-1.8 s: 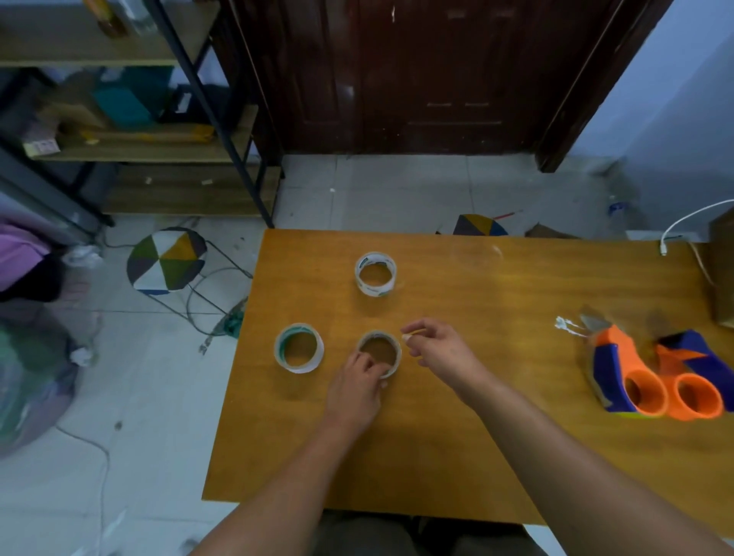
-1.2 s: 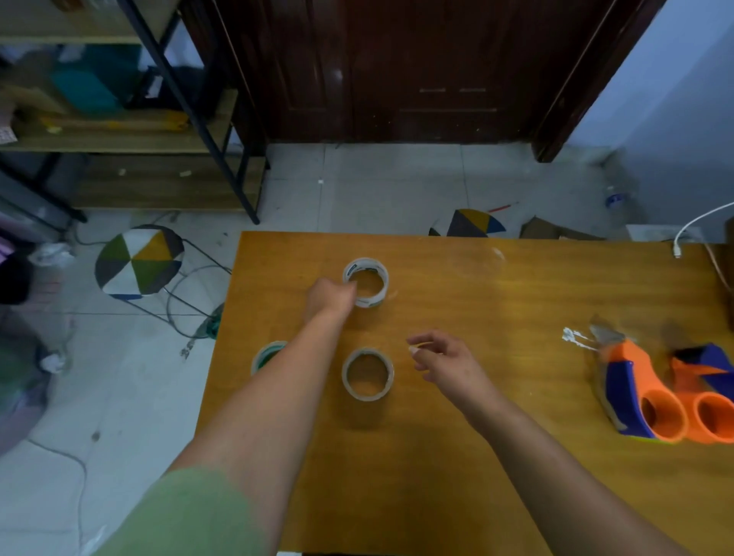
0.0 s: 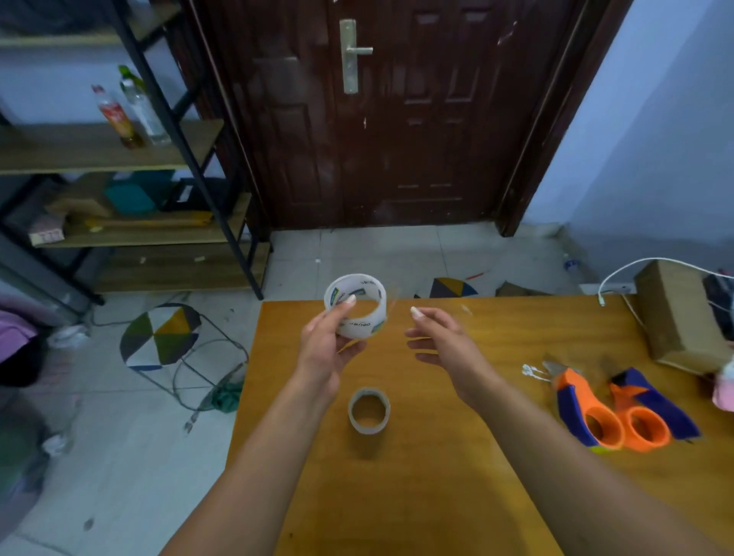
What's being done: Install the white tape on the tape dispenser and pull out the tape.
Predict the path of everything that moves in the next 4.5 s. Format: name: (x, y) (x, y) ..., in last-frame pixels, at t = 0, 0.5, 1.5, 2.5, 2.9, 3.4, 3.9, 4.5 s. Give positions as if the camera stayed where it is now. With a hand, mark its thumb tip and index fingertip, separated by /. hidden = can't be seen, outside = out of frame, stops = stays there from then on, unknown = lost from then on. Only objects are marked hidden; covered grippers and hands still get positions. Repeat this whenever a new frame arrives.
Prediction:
white tape roll with green labels: (356, 305) (479, 335) (729, 414) (708, 405) outside outside outside outside
orange and blue tape dispenser: (647, 412) (647, 412) (647, 412) (657, 410) (676, 396) (731, 335) outside (716, 344)
left hand: (352, 300)/(353, 305) (475, 324)/(472, 321) (689, 407)/(677, 398) (668, 409)/(660, 396) (689, 388)/(687, 373) outside outside (713, 359)/(688, 349)
right hand: (414, 310)/(410, 315) (536, 337)/(530, 331) (703, 395)/(689, 382) (664, 418)/(675, 414) (675, 389)/(678, 383) (731, 337)/(712, 334) outside/(710, 331) (729, 338)/(696, 339)

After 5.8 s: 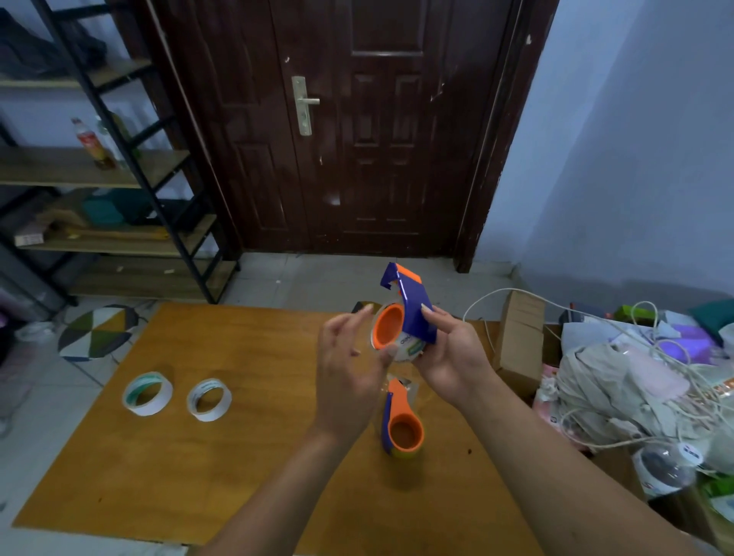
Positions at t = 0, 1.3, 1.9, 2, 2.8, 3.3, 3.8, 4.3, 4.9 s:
white tape roll with green labels: (397, 332) (435, 298) (460, 252) (456, 252) (413, 280) (401, 281) (375, 320) (381, 314) (390, 317)
orange and blue tape dispenser: (406, 308) (442, 276) (477, 249) (473, 251) (431, 271) (421, 272) (435, 282) (393, 292) (382, 298)
left hand: (397, 345)/(370, 309) (353, 328)/(359, 328) (345, 299)/(349, 295) (345, 302)/(347, 291) (350, 347)/(347, 343) (410, 306)/(399, 283) (346, 290)/(378, 298) (353, 273)/(378, 288) (362, 274)/(379, 305)
right hand: (421, 311)/(410, 306) (479, 264)/(442, 270) (513, 231)/(479, 236) (504, 235)/(477, 237) (449, 257)/(431, 256) (433, 256)/(414, 259) (448, 258)/(438, 264) (405, 268)/(390, 279) (408, 276)/(372, 293)

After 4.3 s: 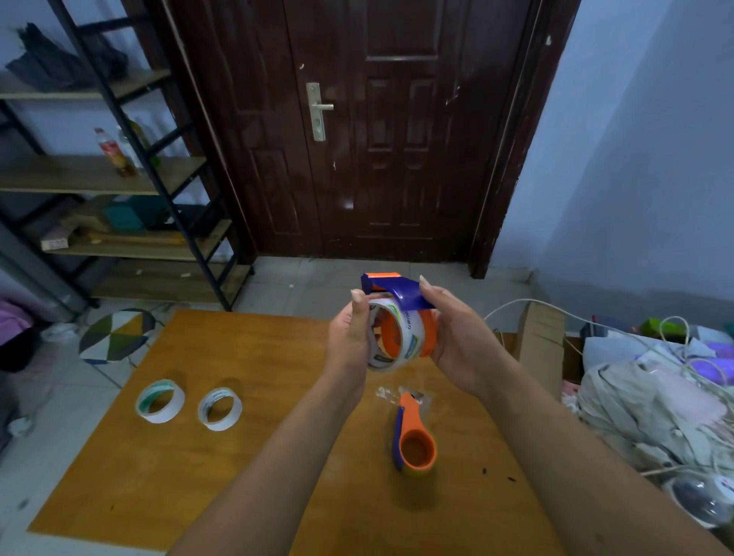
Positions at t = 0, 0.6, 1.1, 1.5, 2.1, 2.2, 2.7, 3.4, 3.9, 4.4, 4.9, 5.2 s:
white tape roll with green labels: (392, 332) (401, 336) (425, 297) (451, 316) (467, 329) (468, 335) (472, 337) (428, 363) (397, 420) (432, 408) (432, 444) (434, 446)
orange and blue tape dispenser: (405, 310) (393, 316) (421, 276) (445, 288) (451, 298) (452, 302) (456, 303) (420, 332) (390, 396) (421, 378) (417, 400) (423, 401)
left hand: (363, 290)/(389, 305) (372, 291)/(391, 321) (399, 350)/(402, 342) (373, 298)/(376, 299) (372, 262)/(370, 251) (371, 264)/(370, 251) (375, 284)/(375, 281) (353, 295)/(331, 278) (350, 373)/(324, 352) (355, 364)/(374, 416) (383, 302)/(388, 309) (404, 286)/(406, 287)
right hand: (417, 286)/(402, 295) (420, 294)/(383, 310) (457, 256)/(421, 268) (498, 275)/(448, 285) (491, 289)/(449, 301) (487, 295)/(450, 308) (483, 295)/(442, 313) (437, 319)/(417, 320) (399, 377)/(397, 380) (432, 362)/(429, 360) (423, 392)/(430, 380) (427, 392)/(436, 381)

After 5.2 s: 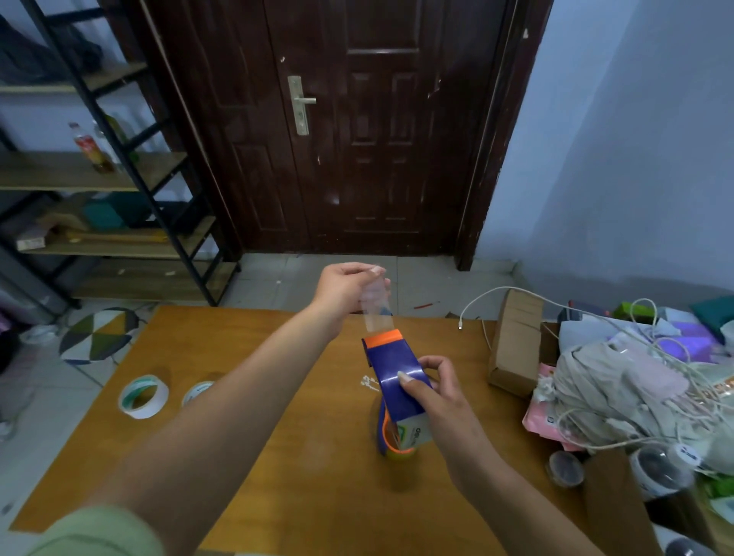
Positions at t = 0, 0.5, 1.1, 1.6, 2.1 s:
white tape roll with green labels: (408, 423) (424, 394) hidden hidden hidden
orange and blue tape dispenser: (398, 381) (421, 353) (439, 366) (450, 380) (453, 409)
left hand: (380, 272)/(383, 273) (421, 322)/(429, 320) (443, 395)/(439, 364) (439, 428)/(439, 393) (439, 448)/(440, 420)
right hand: (401, 372)/(411, 362) (426, 339)/(429, 337) (447, 362)/(449, 356) (450, 396)/(450, 387) (447, 426)/(452, 418)

